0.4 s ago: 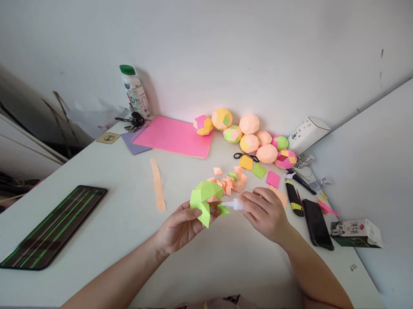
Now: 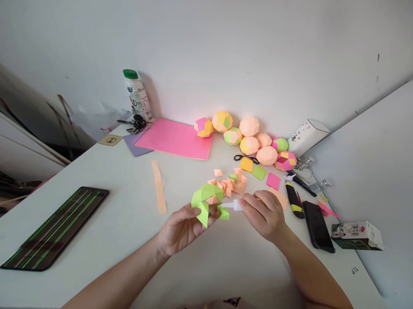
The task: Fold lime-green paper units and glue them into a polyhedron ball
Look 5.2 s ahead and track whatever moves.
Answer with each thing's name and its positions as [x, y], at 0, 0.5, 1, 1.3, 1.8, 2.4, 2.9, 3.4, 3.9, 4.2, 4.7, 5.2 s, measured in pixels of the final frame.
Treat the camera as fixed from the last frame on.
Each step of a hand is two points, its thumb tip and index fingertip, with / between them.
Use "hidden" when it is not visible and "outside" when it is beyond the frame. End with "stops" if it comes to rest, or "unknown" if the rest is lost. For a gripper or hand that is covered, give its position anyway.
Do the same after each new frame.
small white glue bottle: [241, 205] [242, 204] [242, 206] [243, 207] [242, 206] [245, 210] [248, 194] [248, 205] [244, 209] [243, 208] [244, 207] [246, 203]
left hand: [201, 210]/[212, 199] [202, 210]/[213, 200] [202, 209]/[211, 198] [202, 208]/[211, 197] [204, 212]/[215, 203] [201, 209]/[211, 199] [200, 212]/[210, 201] [205, 213]/[215, 202] stops
right hand: [245, 202]/[239, 205] [247, 201]/[239, 204] [248, 202]/[240, 206] [249, 203]/[241, 208] [248, 202]/[242, 206] [250, 207]/[244, 205] [242, 200]/[247, 194] [246, 206]/[245, 201] [251, 206]/[243, 209] [252, 204]/[244, 209] [251, 203]/[244, 209] [252, 201]/[247, 203]

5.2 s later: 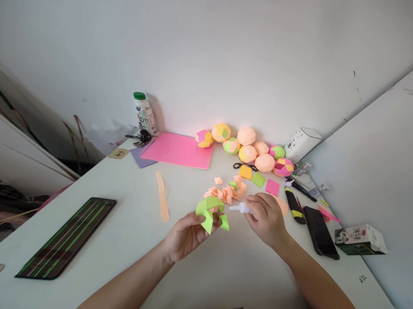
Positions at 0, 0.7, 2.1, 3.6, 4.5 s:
lime-green paper polyhedron ball: [211, 212] [206, 206] [215, 218] [214, 226] [214, 227]
small white glue bottle: [245, 208] [253, 194] stops
left hand: [206, 217]/[216, 209] [202, 211]/[209, 199] [209, 233]/[219, 224] [210, 223]/[211, 230] [212, 225]/[212, 231]
right hand: [249, 206]/[245, 207] [242, 195]/[251, 191] [237, 230]/[238, 231] [234, 231]/[232, 232] [233, 233]/[230, 233]

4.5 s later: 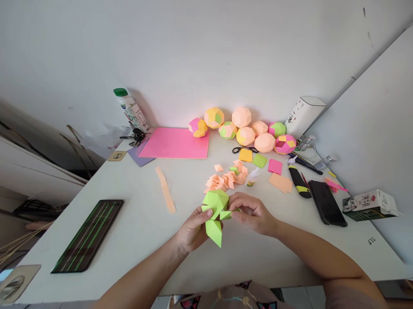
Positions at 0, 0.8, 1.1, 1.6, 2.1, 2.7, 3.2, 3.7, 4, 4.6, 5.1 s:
lime-green paper polyhedron ball: [216, 212] [217, 211] [217, 213] [219, 213] [215, 204] [224, 216] [225, 218] [225, 220] stops
left hand: [213, 210]/[215, 216] [218, 213]/[222, 211] [220, 213]/[224, 211] [223, 216]/[225, 210] [219, 210]/[223, 203] [223, 218]/[225, 207] [222, 218]/[222, 209] [220, 217]/[218, 211] stops

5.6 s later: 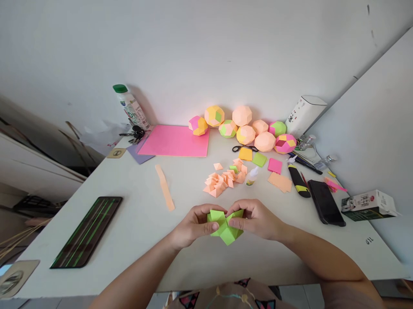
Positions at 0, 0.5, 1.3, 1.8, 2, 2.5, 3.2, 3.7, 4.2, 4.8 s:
lime-green paper polyhedron ball: [225, 226] [223, 229] [218, 234] [218, 234] [219, 234] [220, 214] [218, 208] stops
left hand: [218, 225]/[225, 213] [217, 215]/[222, 214] [221, 212]/[220, 215] [222, 213]/[221, 216] [220, 210]/[222, 217] [211, 197]/[221, 203] [220, 215]/[224, 197] stops
right hand: [228, 222]/[228, 220] [226, 228]/[229, 214] [227, 224]/[229, 224] [226, 224]/[228, 224] [225, 224]/[228, 226] [229, 206]/[232, 211] [227, 212]/[224, 196] [226, 218]/[223, 196] stops

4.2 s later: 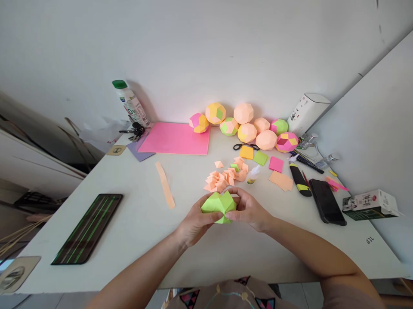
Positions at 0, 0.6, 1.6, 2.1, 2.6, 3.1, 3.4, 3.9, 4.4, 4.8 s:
lime-green paper polyhedron ball: [219, 206] [219, 206] [221, 207] [223, 214] [219, 213] [217, 211] [217, 212] [222, 210] [225, 212] [223, 216]
left hand: [223, 213]/[223, 195] [223, 214]/[223, 194] [225, 215]/[226, 197] [216, 196]/[222, 199] [217, 202]/[216, 203] [213, 198]/[216, 200] [215, 201]/[215, 203] [221, 209]/[219, 212] [222, 211]/[222, 214] [220, 204]/[219, 212]
right hand: [228, 216]/[225, 194] [226, 217]/[224, 196] [228, 218]/[225, 195] [229, 225]/[223, 199] [229, 221]/[220, 197] [228, 217]/[224, 193] [230, 202]/[224, 195] [230, 203]/[230, 201] [228, 201]/[227, 202] [252, 200]/[261, 201]

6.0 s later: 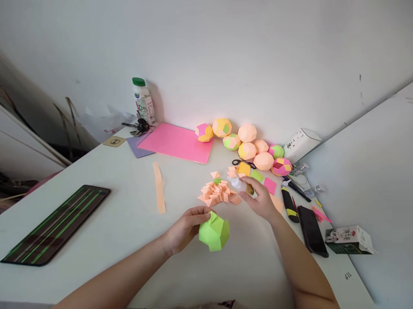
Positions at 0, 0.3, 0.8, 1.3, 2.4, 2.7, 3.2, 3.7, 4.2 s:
small white glue bottle: [241, 185] [238, 224] [233, 221] [235, 218] [241, 211] [235, 219] [236, 213] [236, 212] [249, 191]
left hand: [213, 215]/[215, 219] [213, 216]/[214, 223] [213, 215]/[208, 225] [213, 214]/[212, 222] [214, 215]/[214, 222] [214, 215]/[216, 222] [214, 216]/[214, 223] [214, 216]/[215, 223] [213, 219]/[211, 227]
right hand: [240, 191]/[239, 179] [242, 234]/[230, 217] [238, 229]/[228, 216] [238, 225]/[229, 214] [240, 215]/[233, 205] [240, 219]/[230, 215] [244, 213]/[232, 211] [244, 213]/[232, 210] [241, 193]/[247, 188]

